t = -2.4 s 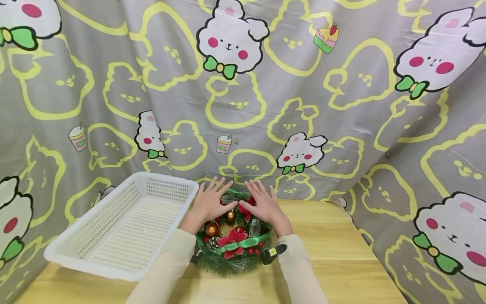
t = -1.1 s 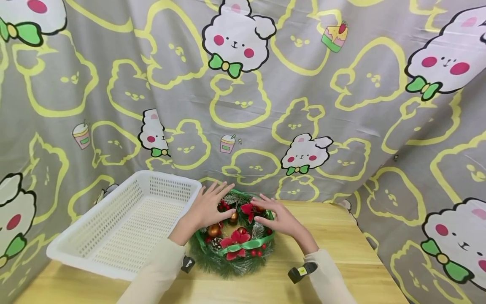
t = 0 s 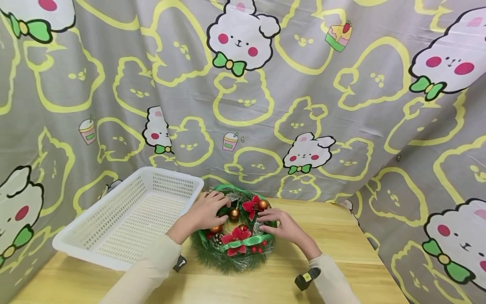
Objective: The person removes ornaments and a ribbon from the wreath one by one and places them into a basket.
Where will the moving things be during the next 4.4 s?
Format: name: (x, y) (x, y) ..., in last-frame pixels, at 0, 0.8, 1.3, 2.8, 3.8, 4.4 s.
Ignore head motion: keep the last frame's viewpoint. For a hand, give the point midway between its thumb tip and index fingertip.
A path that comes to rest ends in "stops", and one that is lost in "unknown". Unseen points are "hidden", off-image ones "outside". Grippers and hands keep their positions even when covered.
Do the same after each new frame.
copper-gold ball ornament: (216, 227) (217, 227) (218, 226) (226, 216) (219, 193) (192, 176)
left hand: (229, 214) (227, 223) (221, 229) (228, 219) (221, 195) (194, 178)

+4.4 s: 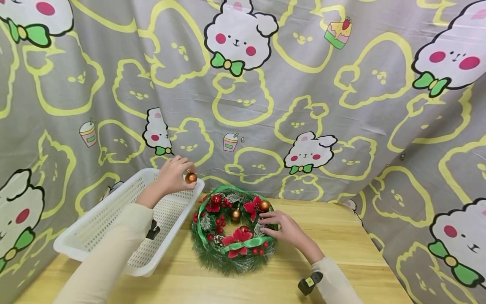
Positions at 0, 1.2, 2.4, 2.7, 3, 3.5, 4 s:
copper-gold ball ornament: (191, 177) (161, 189) (157, 195) stops
left hand: (194, 179) (162, 189) (158, 196) stops

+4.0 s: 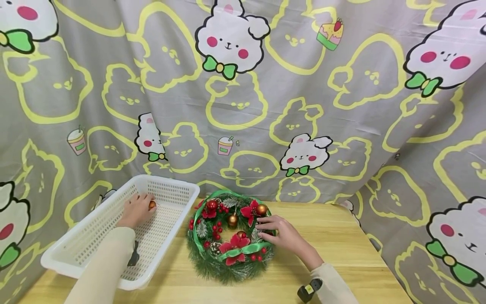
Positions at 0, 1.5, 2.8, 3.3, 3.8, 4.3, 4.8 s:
left hand: (152, 205) (214, 169) (216, 201) (214, 206) (215, 207) (217, 204) (217, 203)

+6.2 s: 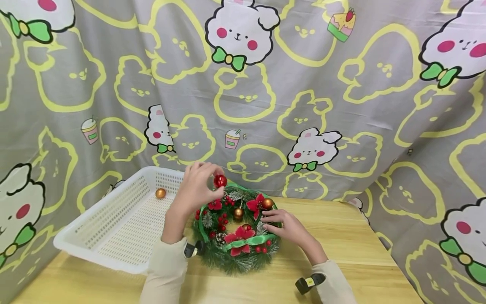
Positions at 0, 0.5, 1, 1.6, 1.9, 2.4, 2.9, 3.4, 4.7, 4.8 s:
shiny red ball ornament: (220, 181) (204, 149) (182, 167) (174, 181) (173, 184) (169, 190) (169, 193) stops
left hand: (222, 183) (204, 151) (182, 169) (174, 182) (173, 186) (170, 191) (169, 194) (168, 197) (170, 194) (172, 192)

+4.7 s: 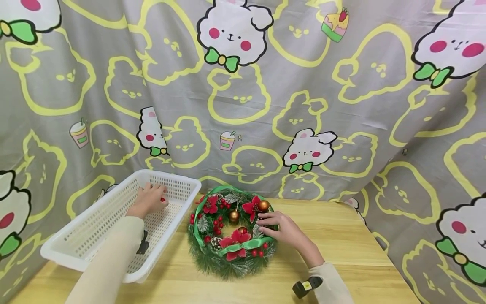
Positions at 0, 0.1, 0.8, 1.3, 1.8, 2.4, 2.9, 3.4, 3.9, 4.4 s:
left hand: (164, 197) (166, 195) (187, 165) (231, 180) (251, 196) (270, 204) (268, 205) (268, 204) (267, 209) (267, 209)

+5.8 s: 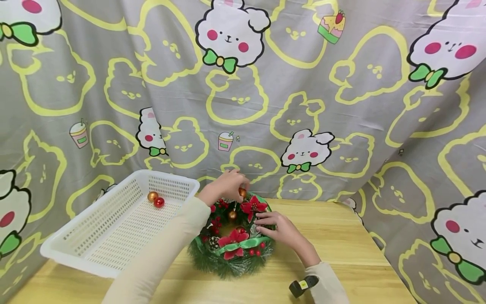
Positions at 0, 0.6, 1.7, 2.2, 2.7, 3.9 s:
copper-gold ball ornament: (242, 192) (224, 183) (174, 172) (166, 180) (168, 187) (166, 195)
left hand: (245, 197) (226, 187) (175, 173) (167, 182) (169, 188) (169, 196)

